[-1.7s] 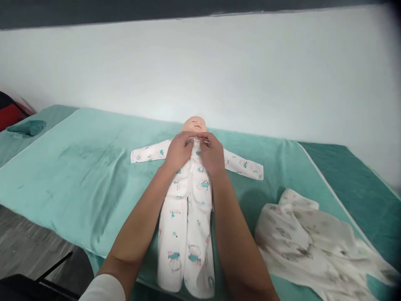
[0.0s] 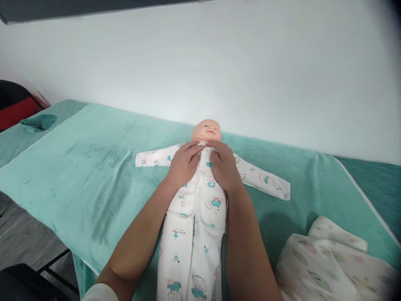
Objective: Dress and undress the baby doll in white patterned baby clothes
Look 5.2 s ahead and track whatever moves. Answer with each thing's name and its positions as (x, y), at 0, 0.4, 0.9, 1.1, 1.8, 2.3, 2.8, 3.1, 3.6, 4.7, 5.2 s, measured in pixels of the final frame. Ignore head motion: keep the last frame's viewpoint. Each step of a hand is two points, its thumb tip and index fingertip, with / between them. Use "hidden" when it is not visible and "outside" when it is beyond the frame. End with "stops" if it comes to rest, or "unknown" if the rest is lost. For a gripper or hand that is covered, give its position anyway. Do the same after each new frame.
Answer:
left hand: (198, 153)/(208, 150) (197, 151)/(207, 150) (205, 156)/(206, 151) (203, 155)/(207, 151) (200, 151)/(200, 152) (200, 153)/(201, 151) (200, 152)/(205, 150) (200, 153)/(207, 147) (200, 153)/(208, 149) (201, 154)/(207, 150) (205, 167)/(204, 169)
right hand: (214, 153)/(206, 147) (215, 154)/(208, 147) (215, 153)/(208, 149) (215, 153)/(209, 150) (216, 156)/(204, 155) (216, 153)/(206, 148) (218, 154)/(208, 153) (213, 152)/(203, 152) (212, 153)/(205, 145) (212, 154)/(212, 152) (226, 150)/(228, 148)

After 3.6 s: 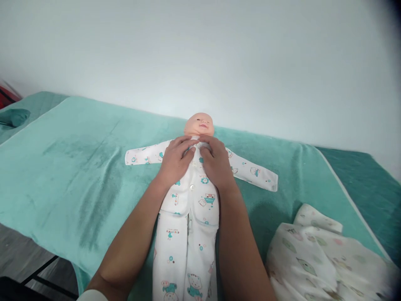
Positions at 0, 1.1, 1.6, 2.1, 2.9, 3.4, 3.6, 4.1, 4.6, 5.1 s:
left hand: (193, 149)/(200, 143) (193, 149)/(200, 146) (197, 163)/(197, 165) (189, 163)/(190, 166) (191, 163)/(192, 165) (191, 164)/(195, 163) (191, 164)/(195, 163) (192, 164)/(192, 165) (193, 163)/(193, 165) (189, 189)/(190, 186)
right hand: (204, 148)/(197, 140) (204, 150)/(204, 147) (218, 144)/(221, 142) (209, 166)/(200, 167) (204, 168)/(191, 169) (207, 168)/(194, 167) (206, 168)/(193, 166) (207, 168)/(192, 166) (210, 168)/(203, 172) (210, 170)/(206, 174)

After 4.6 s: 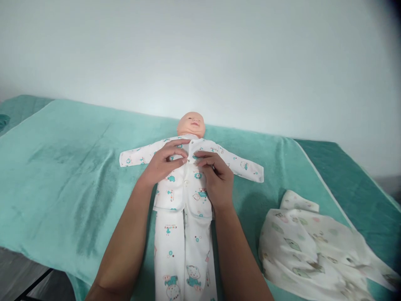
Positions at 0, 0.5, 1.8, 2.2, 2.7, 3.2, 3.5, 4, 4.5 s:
left hand: (188, 160)/(188, 162) (186, 185)/(187, 182) (186, 184)/(188, 181) (186, 184)/(188, 181) stops
right hand: (204, 164)/(198, 168) (204, 165)/(200, 170) (188, 180)/(192, 175) (188, 178)/(187, 164) (188, 176)/(187, 162) (191, 181)/(186, 166) stops

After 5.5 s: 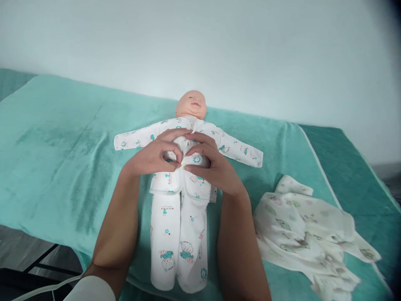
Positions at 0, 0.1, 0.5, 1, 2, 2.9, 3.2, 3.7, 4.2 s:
white baby shirt with teal print: (185, 158) (185, 158) (185, 158) (185, 157) (187, 153) (198, 147) (198, 147) (202, 144) (221, 156)
left hand: (176, 166)/(180, 167) (177, 166)/(180, 167) (177, 166)/(180, 167) (179, 166)/(181, 167) (184, 156)/(180, 154) (137, 136)/(139, 131) (160, 131)/(167, 125) (170, 131)/(174, 125) (155, 132)/(161, 123)
right hand: (186, 167)/(185, 158) (186, 166)/(187, 163) (185, 166)/(186, 168) (185, 165)/(187, 168) (182, 156)/(185, 155) (198, 149)/(193, 140) (205, 153)/(191, 144) (200, 144)/(197, 139) (239, 148)/(234, 138)

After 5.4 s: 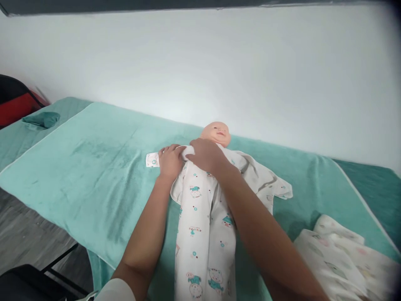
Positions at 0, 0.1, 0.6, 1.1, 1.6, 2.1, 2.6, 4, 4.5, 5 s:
baby doll: (216, 136) (215, 137) (226, 139) (231, 141) (233, 141) (221, 137) (219, 141) (195, 135) (206, 148) (206, 148)
white baby shirt with teal print: (249, 174) (248, 174) (185, 179) (186, 180) (186, 180) (180, 179) (239, 178) (240, 189) (245, 203) (245, 203)
left hand: (178, 154)/(186, 148) (178, 153)/(185, 148) (174, 154)/(183, 151) (171, 156)/(179, 150) (169, 158)/(176, 143) (167, 156)/(171, 150) (167, 160)/(174, 142) (230, 155)/(238, 151) (209, 159)/(197, 147) (218, 167)/(202, 172)
right hand: (191, 154)/(190, 149) (186, 158)/(185, 153) (197, 160)/(195, 155) (191, 158)/(189, 157) (191, 153)/(190, 151) (200, 147)/(194, 143) (250, 170)/(246, 155) (279, 174)/(277, 158) (225, 164)/(226, 154) (203, 179)/(212, 172)

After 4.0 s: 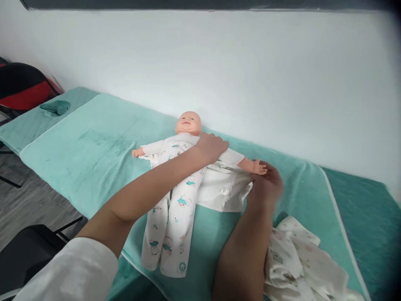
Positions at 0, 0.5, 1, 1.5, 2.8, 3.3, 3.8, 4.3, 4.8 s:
baby doll: (187, 131) (197, 144) stops
white baby shirt with teal print: (221, 184) (216, 195) stops
white baby pants with teal print: (174, 205) (175, 204) (170, 214) (172, 217) (165, 236) (163, 239) (167, 234) (168, 229) (168, 233)
left hand: (211, 152)/(220, 149) (189, 154)/(182, 143) (194, 161)/(182, 165) (167, 179)/(162, 176) (162, 206)/(153, 204) (157, 233)/(151, 213) (155, 280)/(153, 226) (163, 259)/(162, 214) (161, 252)/(158, 223)
right hand: (253, 174)/(257, 159) (202, 159)/(207, 151) (181, 170)/(191, 165) (206, 180)/(215, 193) (190, 217)/(198, 230) (171, 245)/(188, 231) (158, 270)/(187, 235) (161, 253)/(186, 231) (168, 254)/(186, 233)

